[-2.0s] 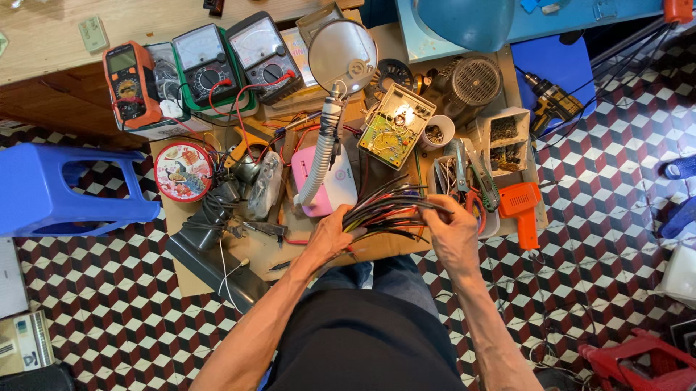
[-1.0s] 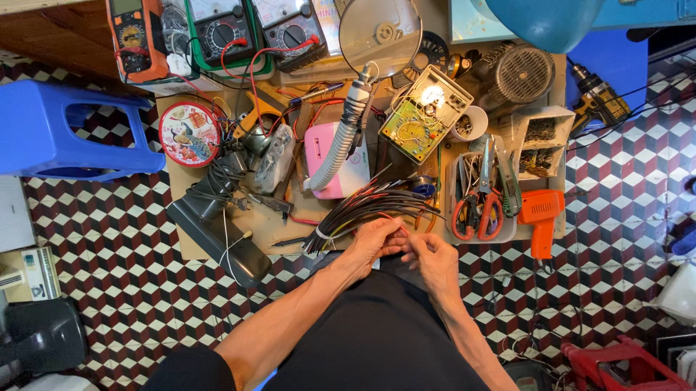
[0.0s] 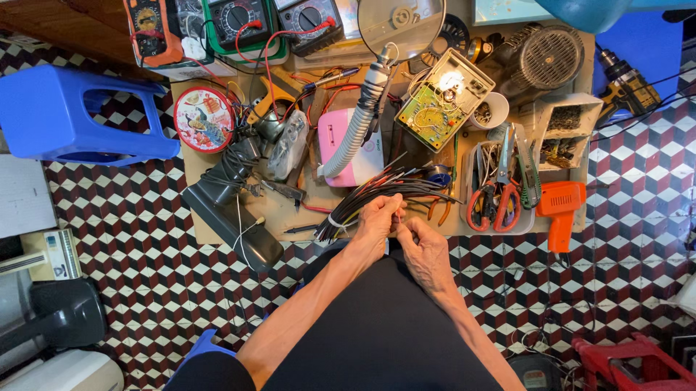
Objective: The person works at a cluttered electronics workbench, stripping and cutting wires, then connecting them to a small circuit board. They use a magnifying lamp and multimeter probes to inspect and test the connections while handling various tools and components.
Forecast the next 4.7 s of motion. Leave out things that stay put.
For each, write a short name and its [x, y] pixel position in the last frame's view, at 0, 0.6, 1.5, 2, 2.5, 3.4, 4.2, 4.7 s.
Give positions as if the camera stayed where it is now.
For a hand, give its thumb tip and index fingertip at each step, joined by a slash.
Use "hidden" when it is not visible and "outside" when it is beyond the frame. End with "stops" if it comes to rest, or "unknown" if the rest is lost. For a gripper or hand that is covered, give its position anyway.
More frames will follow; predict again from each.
red-handled scissors: [502, 177] [502, 177] [502, 177] [502, 177] [502, 177] [504, 179] [491, 182] [450, 240]
left hand: [398, 195]/[402, 204] [397, 186]/[406, 205] [420, 205]/[419, 205] [423, 211]/[419, 206] [422, 207]/[418, 206] [415, 194]/[416, 194] [404, 182]/[407, 186] [408, 188]/[409, 187]
right hand: [402, 228]/[403, 238] [427, 207]/[425, 212] [432, 201]/[425, 202] [440, 201]/[432, 203] [451, 199]/[434, 203] [499, 202]/[516, 202] [488, 211]/[514, 206] [433, 257]/[455, 251]

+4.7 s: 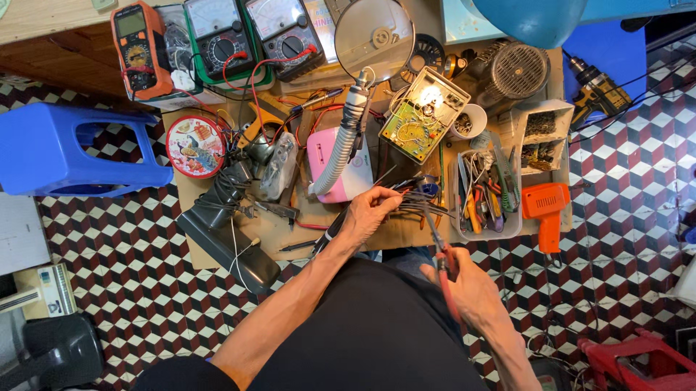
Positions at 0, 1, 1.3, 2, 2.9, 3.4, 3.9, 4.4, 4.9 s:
red-handled scissors: [440, 248] [426, 241] [427, 241] [430, 240] [471, 196] [465, 190] stops
left hand: [397, 200]/[398, 199] [401, 211]/[400, 212] [402, 210]/[401, 213] [405, 215]/[404, 188] [406, 211]/[405, 207] [406, 211]/[404, 209] [402, 208]/[400, 208] stops
right hand: [425, 266]/[446, 258] [415, 264]/[439, 257] [415, 263]/[439, 258] [417, 262]/[443, 255] [460, 215]/[490, 202] [417, 202]/[413, 205] stops

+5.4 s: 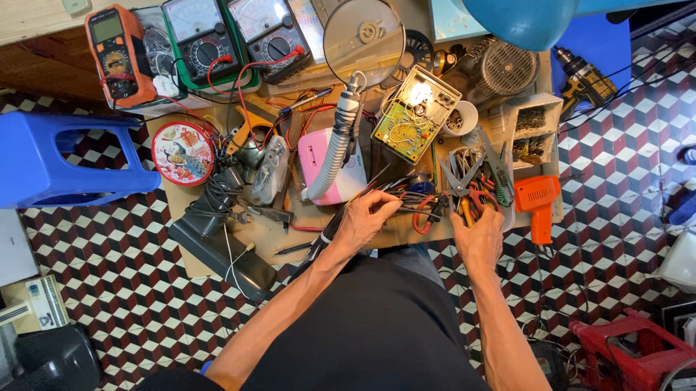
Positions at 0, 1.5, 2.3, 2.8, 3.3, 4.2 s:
red-handled scissors: [461, 189] [481, 192] [489, 207] [425, 231] [419, 220] [431, 225]
short thin piece of black wire sleeve: hidden hidden [389, 188] [384, 173] [385, 173] [394, 183]
left hand: [397, 205]/[397, 205] [363, 186]/[372, 191] [383, 190]/[385, 176] [371, 175]/[378, 177] [372, 176]/[381, 175] [387, 183]/[394, 176]
right hand: [453, 213]/[484, 206] [501, 207]/[512, 204] [466, 241]/[489, 209] [420, 257]/[444, 243] [423, 245]/[439, 224] [434, 249]/[457, 236]

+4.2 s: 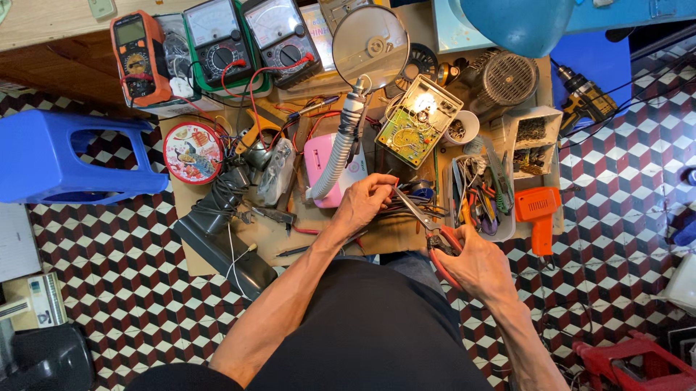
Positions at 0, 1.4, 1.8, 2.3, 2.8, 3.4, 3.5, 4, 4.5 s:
red-handled scissors: [431, 227] [440, 234] [464, 233] [481, 185] [473, 147] stops
short thin piece of black wire sleeve: [396, 186] [403, 190] [410, 188] [419, 185] [436, 160] [443, 114] stops
left hand: [389, 185]/[396, 179] [403, 186]/[402, 189] [396, 170]/[395, 171] [413, 185]/[416, 180] [428, 159]/[425, 148] [437, 117]/[430, 109] stops
right hand: [434, 250]/[456, 239] [437, 249]/[464, 241] [458, 255]/[482, 255] [473, 209]/[486, 206] [447, 164]/[440, 163] [463, 104]/[456, 108] [462, 105]/[455, 108] [458, 108]/[451, 111] [456, 105]/[451, 111]

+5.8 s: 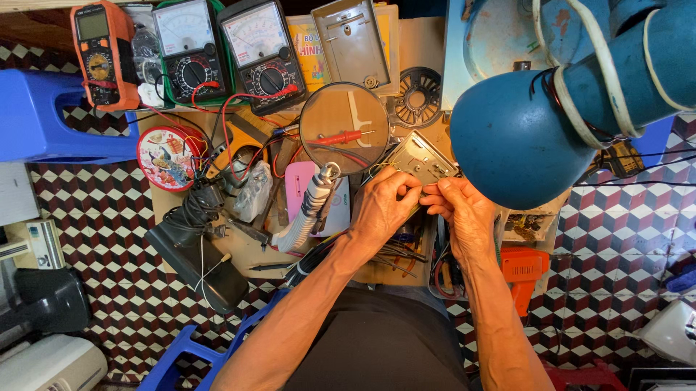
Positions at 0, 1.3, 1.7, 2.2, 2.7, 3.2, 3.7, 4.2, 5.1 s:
right hand: [445, 182]/[439, 182] [444, 183]/[436, 184] [442, 184]/[434, 183] [443, 184]/[433, 186] [437, 185]/[431, 185] [432, 187]/[427, 187] [433, 184]/[428, 190] stops

